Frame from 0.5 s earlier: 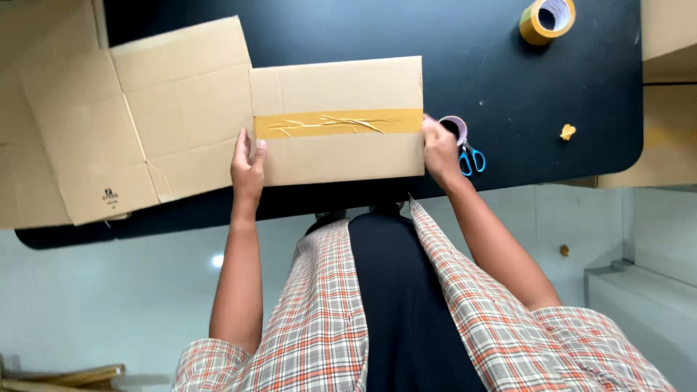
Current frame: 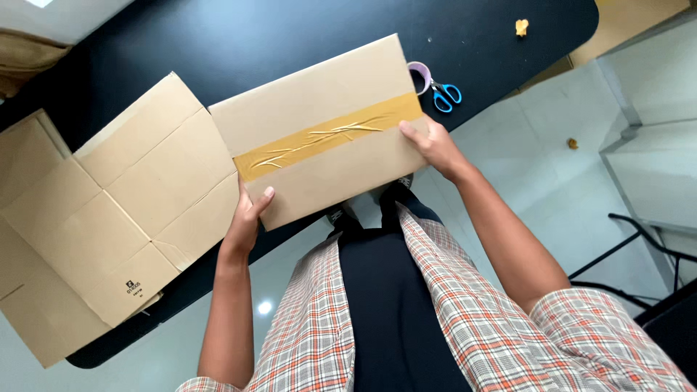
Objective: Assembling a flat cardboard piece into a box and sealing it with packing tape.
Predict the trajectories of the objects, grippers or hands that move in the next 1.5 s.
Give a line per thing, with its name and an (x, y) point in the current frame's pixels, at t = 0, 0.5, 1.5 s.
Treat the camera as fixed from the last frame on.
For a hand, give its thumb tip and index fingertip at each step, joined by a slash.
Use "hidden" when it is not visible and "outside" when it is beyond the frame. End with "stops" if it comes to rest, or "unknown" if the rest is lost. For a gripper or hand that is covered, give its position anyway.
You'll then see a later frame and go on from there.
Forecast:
taped cardboard box: (321, 136) (378, 108) outside
left hand: (277, 186)/(242, 157) (321, 153)/(291, 145) outside
right hand: (394, 121)/(398, 117) (465, 115)/(481, 97) outside

